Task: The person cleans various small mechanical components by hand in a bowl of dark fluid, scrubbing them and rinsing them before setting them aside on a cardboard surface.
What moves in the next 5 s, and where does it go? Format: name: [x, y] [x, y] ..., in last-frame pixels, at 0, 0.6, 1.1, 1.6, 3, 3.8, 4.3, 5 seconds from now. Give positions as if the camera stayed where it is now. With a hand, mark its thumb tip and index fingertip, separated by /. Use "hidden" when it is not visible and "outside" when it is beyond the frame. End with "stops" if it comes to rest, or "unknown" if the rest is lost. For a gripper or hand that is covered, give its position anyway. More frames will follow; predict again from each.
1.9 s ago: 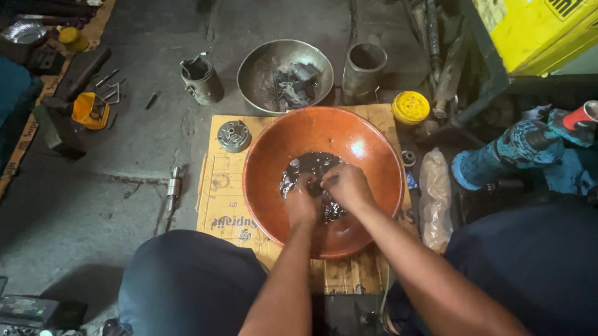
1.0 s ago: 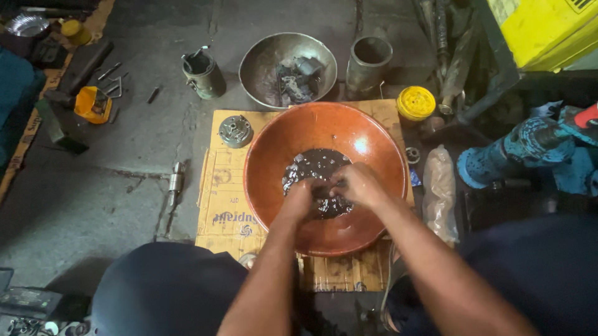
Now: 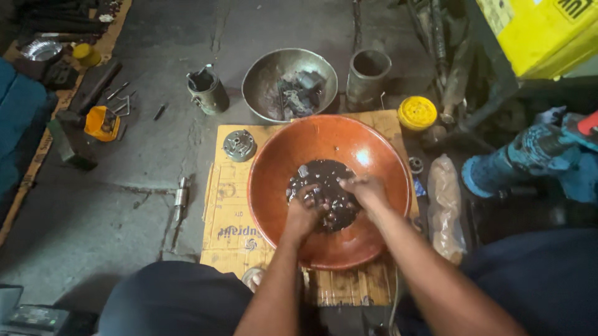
dark grey cleaning rag: hidden hidden [357, 187] [337, 176] [338, 166] [338, 164] [344, 185] [344, 187]
small shiny metal pins and bolts: [316, 201] [323, 199] [321, 205] hidden [318, 191] [328, 193] [315, 205] [297, 204]
left hand: [327, 207]/[319, 186] [318, 200]/[314, 183] [309, 181]/[309, 179] [322, 191]/[319, 185] [329, 198]/[308, 178] [331, 206]/[320, 177] [315, 207]/[305, 186] [284, 189]/[291, 184]
right hand: [343, 184]/[347, 184] [340, 233]/[328, 224] [350, 190]/[346, 177] [330, 189]/[321, 179] [333, 178]/[325, 163] [334, 176]/[327, 162] [341, 194]/[337, 189] [337, 235]/[328, 228]

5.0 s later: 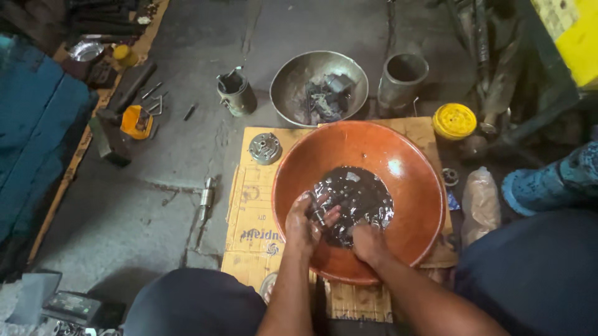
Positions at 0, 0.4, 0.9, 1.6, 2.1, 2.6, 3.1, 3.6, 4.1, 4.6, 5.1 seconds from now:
dark grey cleaning rag: [368, 195] [368, 196] [362, 201] [346, 183] [348, 174] [348, 174] [369, 163] [364, 178] stops
small shiny metal pins and bolts: [319, 211] [323, 206] [338, 218] hidden hidden hidden [353, 204] [343, 200] [348, 203] [345, 207] [345, 207]
left hand: [306, 196]/[313, 190] [318, 194]/[309, 192] [324, 197]/[332, 202] [358, 204]/[357, 196] [370, 191]/[373, 187] [348, 184]/[360, 187] [334, 186]/[352, 185] [328, 181]/[341, 177] [342, 195]/[345, 193] stops
right hand: [358, 243]/[349, 235] [371, 180]/[365, 181] [348, 177]/[346, 181] [327, 160]/[337, 181] [333, 149]/[345, 179] [336, 146]/[344, 175] [350, 153]/[358, 174] [358, 189]/[358, 184] [360, 185]/[360, 177] stops

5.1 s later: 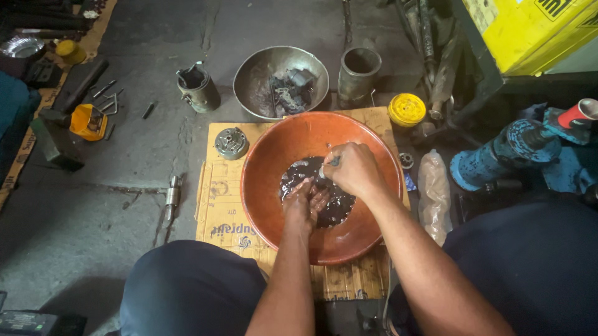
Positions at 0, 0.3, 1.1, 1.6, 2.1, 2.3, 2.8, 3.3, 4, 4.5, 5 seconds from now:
dark grey cleaning rag: [331, 163] [331, 163] [330, 165] [334, 162] [342, 156] [359, 147] [342, 168] [341, 174] [335, 180] [333, 180] [340, 184]
small shiny metal pins and bolts: [314, 193] [314, 193] hidden hidden [322, 177] [311, 176] [305, 202] [255, 160] [210, 163] [222, 153] [222, 153]
left hand: [308, 182]/[311, 180] [307, 182]/[312, 179] [329, 185]/[322, 168] [329, 179]/[321, 164] [327, 179]/[317, 174] [321, 179]/[307, 173] [313, 203]/[301, 198] [265, 162]/[256, 158] [214, 163]/[205, 161] [222, 132]/[220, 130] [311, 159]/[314, 161]
right hand: [326, 169]/[326, 163] [326, 168]/[327, 163] [326, 170]/[328, 165] [326, 170]/[328, 165] [331, 161]/[333, 156] [345, 148]/[345, 147] [333, 169]/[335, 167] [335, 173]/[334, 171] [327, 182]/[329, 182] [323, 182]/[326, 180] [332, 180]/[331, 184]

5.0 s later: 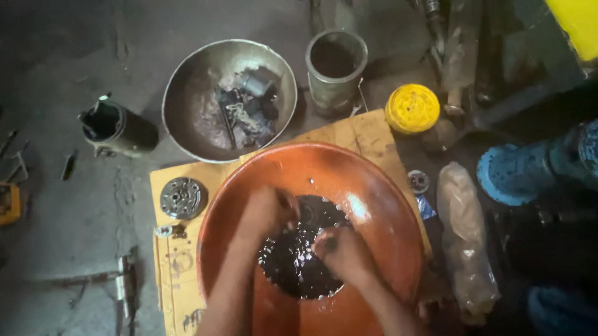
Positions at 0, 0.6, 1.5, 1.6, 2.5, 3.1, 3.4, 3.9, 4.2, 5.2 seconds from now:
dark grey cleaning rag: [329, 245] [334, 253] [330, 243] [328, 245] outside [260, 298] [264, 303] outside outside outside
left hand: [287, 211]/[291, 212] [278, 92]/[278, 92] [280, 287]/[283, 280] [276, 284]/[285, 275] [316, 283]/[296, 246] [294, 241]/[302, 235] [287, 272]/[293, 268] [303, 294]/[294, 275] [313, 303]/[293, 276] [308, 313]/[283, 266]
right hand: [318, 243]/[318, 246] [320, 247]/[322, 247] [325, 249]/[335, 240] [330, 251]/[338, 243] outside [212, 334]/[231, 297] [211, 334]/[238, 307] outside outside outside

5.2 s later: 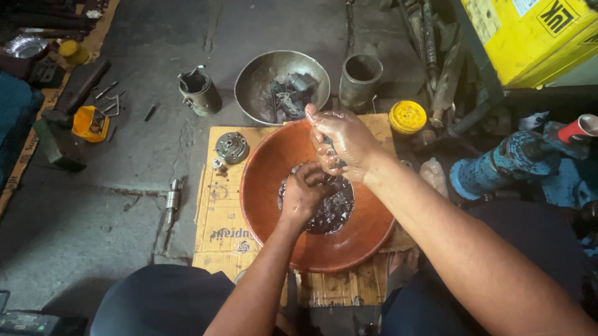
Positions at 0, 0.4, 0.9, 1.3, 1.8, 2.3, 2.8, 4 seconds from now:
dark grey cleaning rag: [330, 147] [335, 154] [335, 160] [330, 164] [338, 182] [339, 178] [329, 160] [338, 169]
left hand: [337, 189]/[324, 167] [321, 181]/[317, 171] [312, 176]/[314, 170] [316, 174]/[322, 175] [312, 179]/[317, 158] [317, 169]/[312, 153] [307, 157]/[305, 170] [307, 154]/[308, 174]
right hand: [311, 106]/[324, 136] [328, 149]/[319, 138] [327, 155]/[323, 152] [321, 174]/[319, 160] [324, 167]/[325, 173] [325, 168]/[321, 171] [322, 163]/[323, 155] [327, 172]/[327, 161]

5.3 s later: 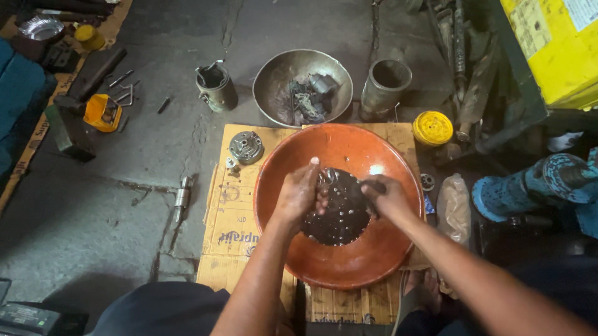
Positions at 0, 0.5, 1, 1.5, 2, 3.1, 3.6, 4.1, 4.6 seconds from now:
dark grey cleaning rag: [373, 191] [377, 183] [382, 171] [368, 173] [364, 170] hidden hidden hidden [365, 199]
small metal coil spring: [326, 177] [322, 177] [332, 177] [342, 182] [349, 187] hidden hidden hidden hidden
left hand: [315, 158]/[328, 176] [324, 179]/[314, 165] [336, 185]/[333, 161] [358, 199]/[344, 156] [373, 200]/[364, 176] [379, 163]/[384, 145] unknown
right hand: [367, 187]/[365, 181] [344, 239]/[338, 234] [367, 157]/[368, 153] [351, 145]/[352, 161] [351, 122]/[359, 151] [374, 159]/[373, 140] unknown

